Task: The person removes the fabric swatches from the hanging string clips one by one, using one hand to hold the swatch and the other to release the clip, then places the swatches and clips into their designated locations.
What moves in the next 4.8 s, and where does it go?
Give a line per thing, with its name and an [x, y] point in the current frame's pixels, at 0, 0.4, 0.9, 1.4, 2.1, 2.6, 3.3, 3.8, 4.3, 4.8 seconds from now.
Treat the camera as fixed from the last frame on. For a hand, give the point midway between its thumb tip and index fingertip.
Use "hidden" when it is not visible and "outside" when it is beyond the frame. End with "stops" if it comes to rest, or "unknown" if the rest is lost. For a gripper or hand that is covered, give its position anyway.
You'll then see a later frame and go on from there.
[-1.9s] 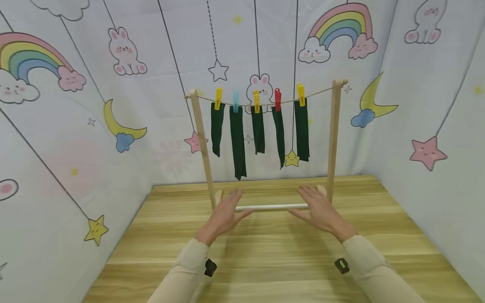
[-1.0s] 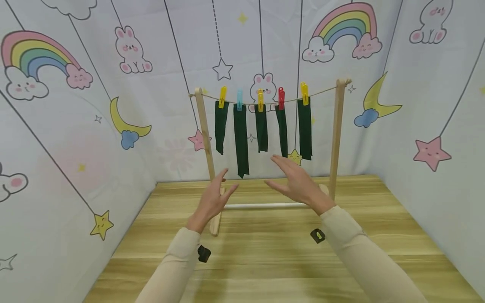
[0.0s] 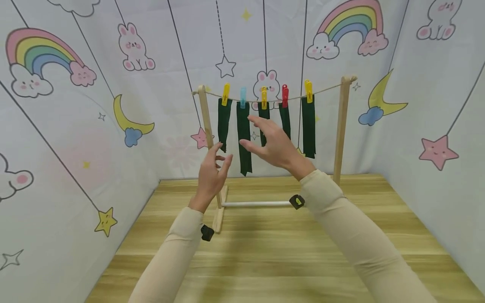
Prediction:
yellow clothespin: [226, 94] [226, 94] [226, 94] [226, 94] [225, 96] [225, 95] [225, 96] [225, 94] [227, 88] [230, 81]
left hand: [224, 150] [222, 142] [221, 130] [222, 125] stops
right hand: [242, 131] [234, 113] [223, 94] [221, 81] [223, 86] [221, 87] [221, 88] [221, 85] [223, 78] [227, 73]

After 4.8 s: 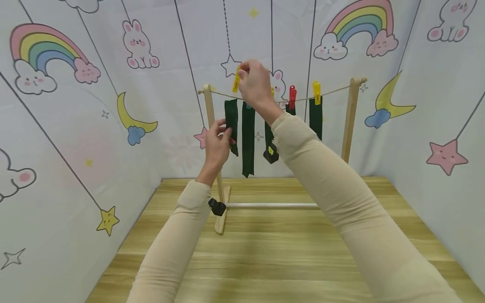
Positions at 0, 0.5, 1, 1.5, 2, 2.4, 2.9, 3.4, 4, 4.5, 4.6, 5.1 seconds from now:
short green fabric strip: [232, 126] [231, 130] [231, 136] [230, 144] [231, 160] [233, 174] [236, 198] [235, 219] [234, 245] [224, 252] stops
yellow clothespin: [237, 81] [249, 79] [271, 83] [300, 109] [324, 140] [336, 161] [345, 190] [348, 222] [356, 256] [359, 260] [359, 260] [357, 252]
left hand: [227, 125] [225, 126] [225, 130] [224, 139] [225, 152] [227, 165] [230, 186] [229, 205] [230, 228] [223, 236] [222, 238] [219, 242]
right hand: [235, 72] [247, 67] [267, 74] [296, 99] [316, 131] [328, 152] [335, 180] [335, 210] [342, 245] [346, 247] stops

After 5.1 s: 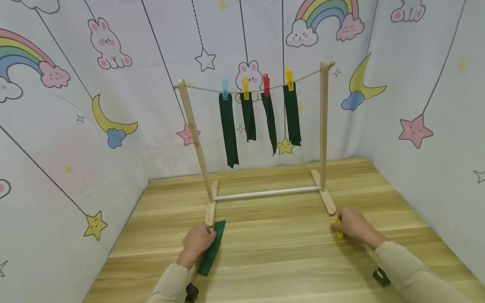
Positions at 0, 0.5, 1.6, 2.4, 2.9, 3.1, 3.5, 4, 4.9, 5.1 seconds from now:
left hand: [209, 235] [209, 234] [208, 234] [213, 198] [214, 178] [213, 172] [215, 156] [217, 140] [220, 123] [223, 121]
right hand: [330, 225] [330, 225] [329, 215] [300, 173] [281, 151] [275, 145] [259, 128] [240, 114] [221, 88] [222, 85]

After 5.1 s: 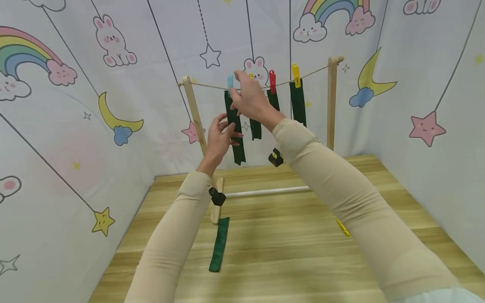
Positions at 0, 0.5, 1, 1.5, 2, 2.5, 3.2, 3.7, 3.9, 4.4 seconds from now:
light blue clothespin: [230, 83] [230, 83] [229, 84] [229, 91] [230, 89] [230, 84] [232, 77] [235, 79] [238, 82] [245, 90]
right hand: [227, 82] [225, 77] [222, 82] [222, 83] [222, 83] [223, 77] [225, 73] [228, 76] [230, 79] [238, 87]

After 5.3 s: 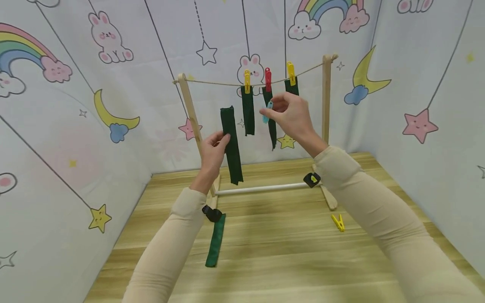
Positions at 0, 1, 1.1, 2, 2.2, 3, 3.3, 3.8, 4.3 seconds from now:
long green fabric strip: [231, 145] [235, 166] [235, 168] [239, 194] [239, 201] [235, 231] [236, 239] [235, 248] [233, 251]
light blue clothespin: [268, 112] [313, 154] [315, 159] [343, 196] [347, 202] [350, 219] stops
left hand: [226, 134] [228, 152] [227, 154] [234, 175] [234, 181] [233, 209] [233, 216] [227, 228] [227, 232]
right hand: [262, 108] [305, 149] [307, 153] [334, 187] [337, 193] [339, 213] stops

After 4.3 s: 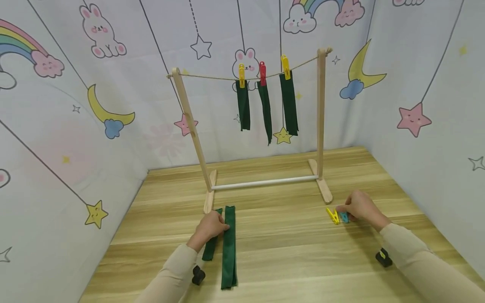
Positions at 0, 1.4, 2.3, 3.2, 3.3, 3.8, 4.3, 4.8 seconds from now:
left hand: [223, 227] [223, 225] [221, 212] [221, 175] [221, 173] [224, 154] [226, 137] [229, 121]
right hand: [335, 211] [334, 211] [333, 192] [310, 162] [307, 159] [288, 141] [271, 120] [249, 93]

